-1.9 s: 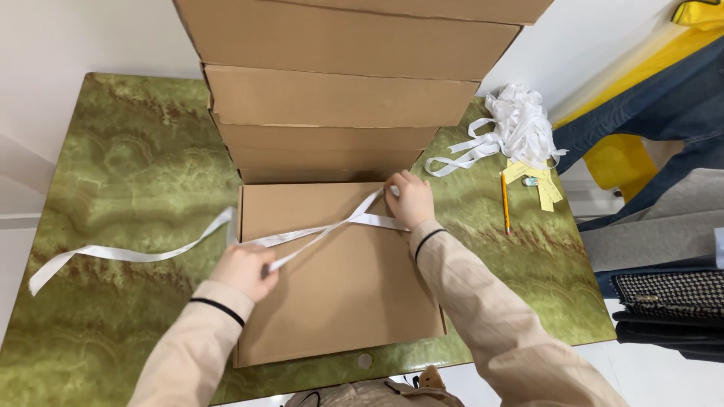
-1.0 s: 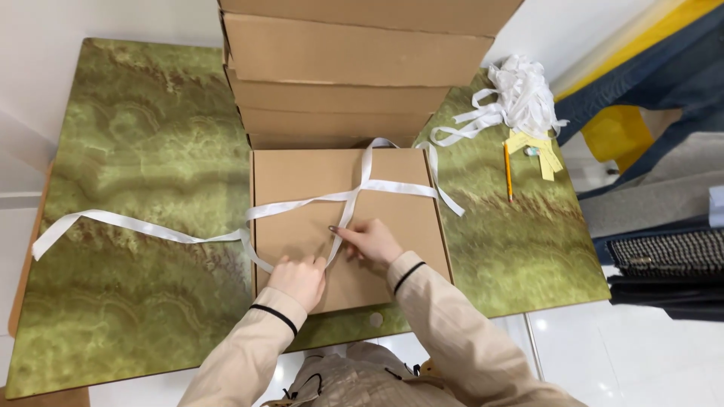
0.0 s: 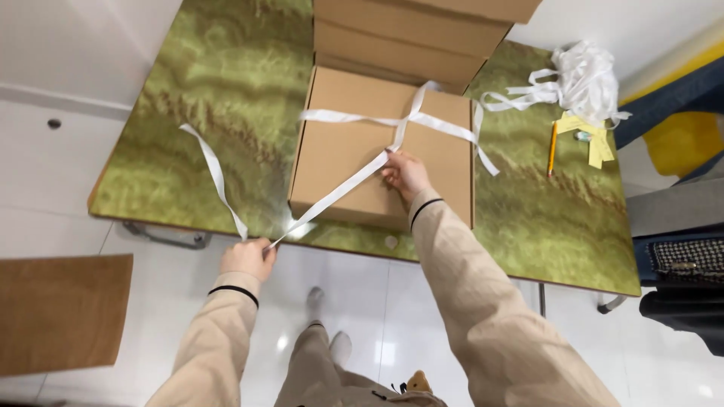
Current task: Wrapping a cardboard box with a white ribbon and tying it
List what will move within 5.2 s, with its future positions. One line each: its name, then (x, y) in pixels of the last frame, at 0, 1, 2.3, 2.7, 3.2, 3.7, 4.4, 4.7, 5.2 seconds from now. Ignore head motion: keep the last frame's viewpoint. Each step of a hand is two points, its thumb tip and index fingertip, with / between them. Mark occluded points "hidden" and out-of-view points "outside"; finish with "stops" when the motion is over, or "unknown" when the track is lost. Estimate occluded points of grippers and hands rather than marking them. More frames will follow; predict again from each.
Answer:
flat brown cardboard box: (387, 147) (387, 147) (402, 170) (435, 189) (446, 195) stops
long white ribbon: (407, 121) (405, 122) (419, 143) (425, 162) (439, 169) (433, 167) (447, 167) (453, 174) (425, 171)
left hand: (272, 252)/(270, 253) (262, 216)/(264, 209) (323, 137)/(313, 138) (353, 207)/(338, 217) (372, 183)/(360, 167) (403, 155)/(401, 144) (409, 134)/(390, 146) (364, 158)/(349, 172) (314, 171)/(305, 179)
right hand: (388, 155)/(389, 156) (385, 159)/(387, 155) (480, 179)/(522, 201) (507, 155)/(536, 159) (499, 191)/(510, 177) (469, 203)/(475, 203) (479, 198)/(478, 200) (498, 195)/(496, 199) (530, 189)/(530, 190)

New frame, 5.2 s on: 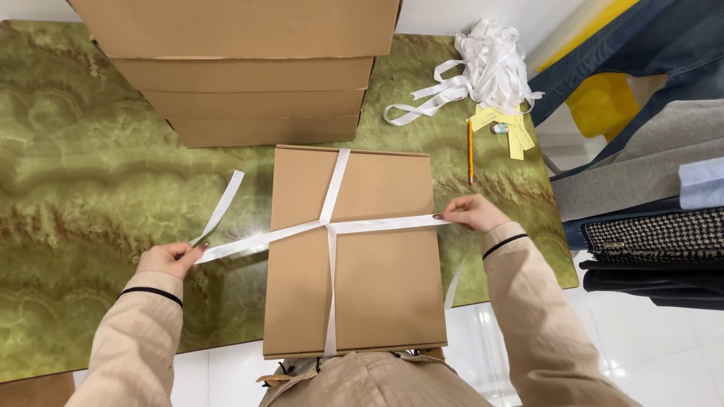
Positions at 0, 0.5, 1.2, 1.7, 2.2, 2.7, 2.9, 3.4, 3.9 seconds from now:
long white ribbon: (328, 225) (331, 226) (334, 227) (335, 229) (343, 231) (342, 237) (343, 240) (338, 242) (332, 240)
left hand: (203, 253)/(196, 265) (207, 239)/(201, 251) (310, 229)/(299, 222) (315, 234)/(306, 234) (317, 228)/(309, 231) (314, 232)/(307, 236) (312, 235)/(305, 238) (301, 235)/(294, 238) (290, 234)/(286, 236)
right hand: (444, 217)/(444, 217) (481, 158)/(485, 154) (338, 218)/(328, 205) (335, 220)/(336, 214) (380, 201)/(380, 196) (369, 251)/(370, 234) (368, 257)/(373, 251) (384, 242)/(386, 243) (411, 229)/(410, 228)

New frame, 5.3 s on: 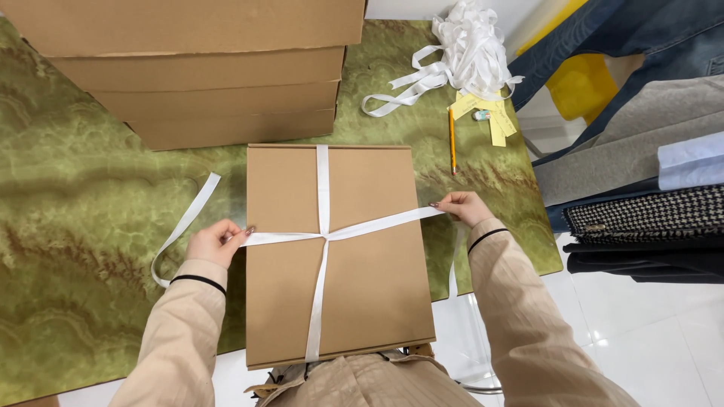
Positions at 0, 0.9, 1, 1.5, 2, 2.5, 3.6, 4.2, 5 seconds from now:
flat brown cardboard box: (336, 251) (336, 251) (336, 251) (336, 251) (337, 251) (337, 252) (354, 147) (384, 212) (381, 259)
long white ribbon: (326, 236) (328, 238) (328, 238) (326, 236) (326, 236) (326, 237) (337, 188) (382, 207) (359, 244)
left hand: (248, 236)/(241, 237) (246, 229)/(225, 235) (246, 230)/(224, 237) (250, 225)/(236, 237) (252, 224)/(249, 237) (257, 211)/(243, 223) (206, 137)/(222, 135) (197, 218)/(222, 179) (259, 258)/(251, 220)
right hand: (434, 206)/(437, 207) (415, 218)/(420, 219) (416, 220)/(421, 220) (413, 219)/(417, 217) (421, 215)/(419, 216) (408, 193)/(412, 209) (492, 127)/(464, 147) (533, 192)/(495, 170) (490, 237)/(481, 209)

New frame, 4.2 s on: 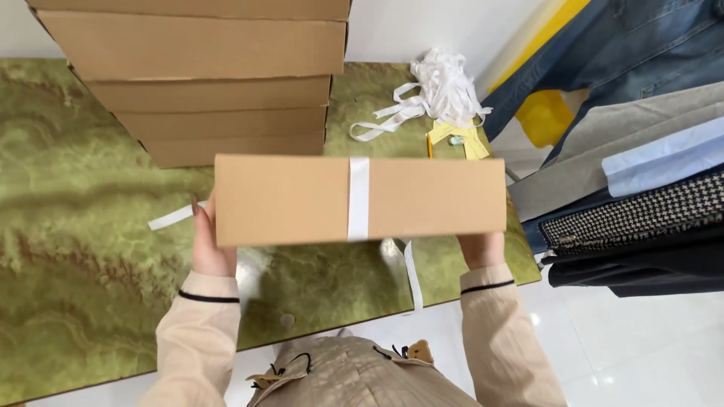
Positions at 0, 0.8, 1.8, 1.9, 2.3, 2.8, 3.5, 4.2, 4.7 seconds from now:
flat brown cardboard box: (359, 203) (360, 254) (341, 255) stops
long white ribbon: (359, 203) (341, 243) (321, 256) (322, 257) (326, 254) (326, 249) (323, 252) (320, 244) (340, 248)
left hand: (197, 204)/(220, 177) (249, 247)/(244, 217) (243, 248)/(245, 232) (237, 244)/(242, 228) (192, 217)/(205, 199) (153, 174)/(160, 167) (255, 193)/(240, 188) (278, 182)/(267, 175) (277, 178)/(265, 175)
right hand: (490, 191)/(459, 176) (458, 235)/(452, 213) (436, 232)/(434, 216) (444, 221)/(439, 206) (477, 169)/(463, 156) (466, 102)/(457, 100) (331, 172)/(335, 170) (297, 175)/(301, 174) (329, 171)/(331, 173)

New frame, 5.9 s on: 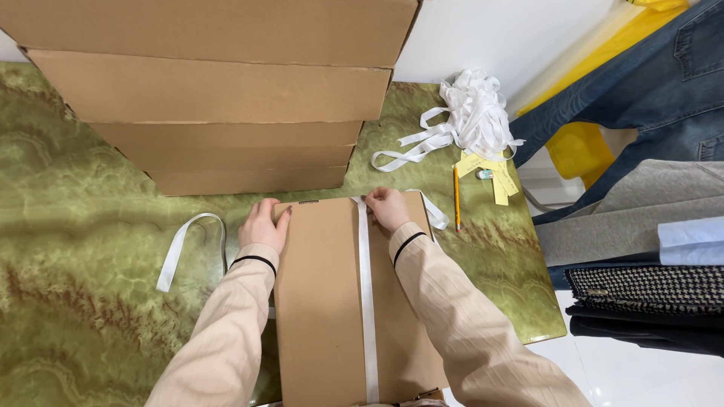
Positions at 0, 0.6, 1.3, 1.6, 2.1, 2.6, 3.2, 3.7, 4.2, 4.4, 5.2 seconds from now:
long white ribbon: (366, 288) (363, 293) (364, 293) (365, 292) (360, 312) (362, 267) (360, 284) (361, 288) (360, 292) stops
left hand: (290, 212)/(277, 204) (226, 262)/(207, 269) (203, 257)/(204, 262) (183, 248)/(193, 249) (135, 218)/(151, 207) (363, 275)/(366, 267) (355, 272)/(361, 261) (357, 289)/(355, 299) (325, 303)/(325, 306) (330, 306)/(332, 304) (325, 306)/(325, 314)
right hand: (363, 202)/(363, 204) (348, 235)/(347, 212) (343, 240)/(346, 211) (342, 241)/(345, 211) (347, 239)/(350, 213) (363, 258)/(362, 249) (382, 256)/(379, 254) (375, 271)/(377, 259) (368, 275)/(355, 261) (351, 283)/(341, 271) (365, 296)/(376, 288)

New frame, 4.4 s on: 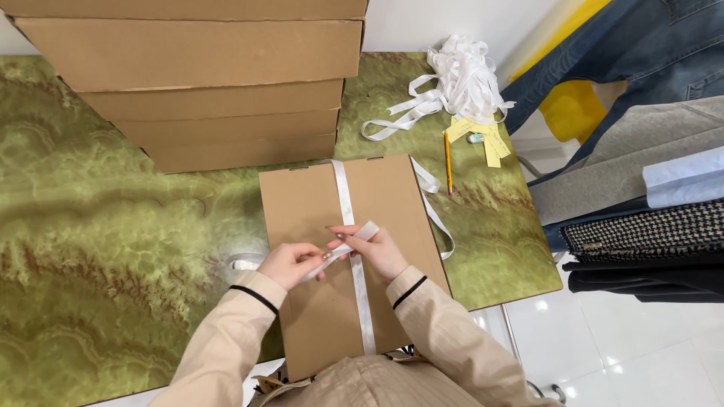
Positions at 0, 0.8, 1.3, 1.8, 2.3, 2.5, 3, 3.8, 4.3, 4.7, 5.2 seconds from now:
long white ribbon: (353, 249) (353, 257) (348, 260) (350, 266) (366, 262) (364, 264) (349, 261) (343, 261) (347, 259) (350, 257) (351, 255)
left hand: (324, 262)/(327, 261) (321, 267)/(322, 273) (325, 267)/(324, 275) (346, 262)/(349, 266) (359, 251)/(361, 256) (361, 253)/(357, 265) (343, 254)/(339, 264) (342, 251)/(326, 219) (344, 252)/(337, 225) (347, 251)/(340, 222) (348, 250)/(343, 221)
right hand: (342, 238)/(332, 228) (359, 256)/(370, 248) (351, 267)/(353, 263) (353, 267)/(352, 261) (378, 257)/(375, 253) (374, 259)/(372, 264) (453, 237)/(453, 240) (454, 240)/(454, 246) (457, 238)/(458, 244) (463, 234)/(463, 240) (436, 215)/(444, 212)

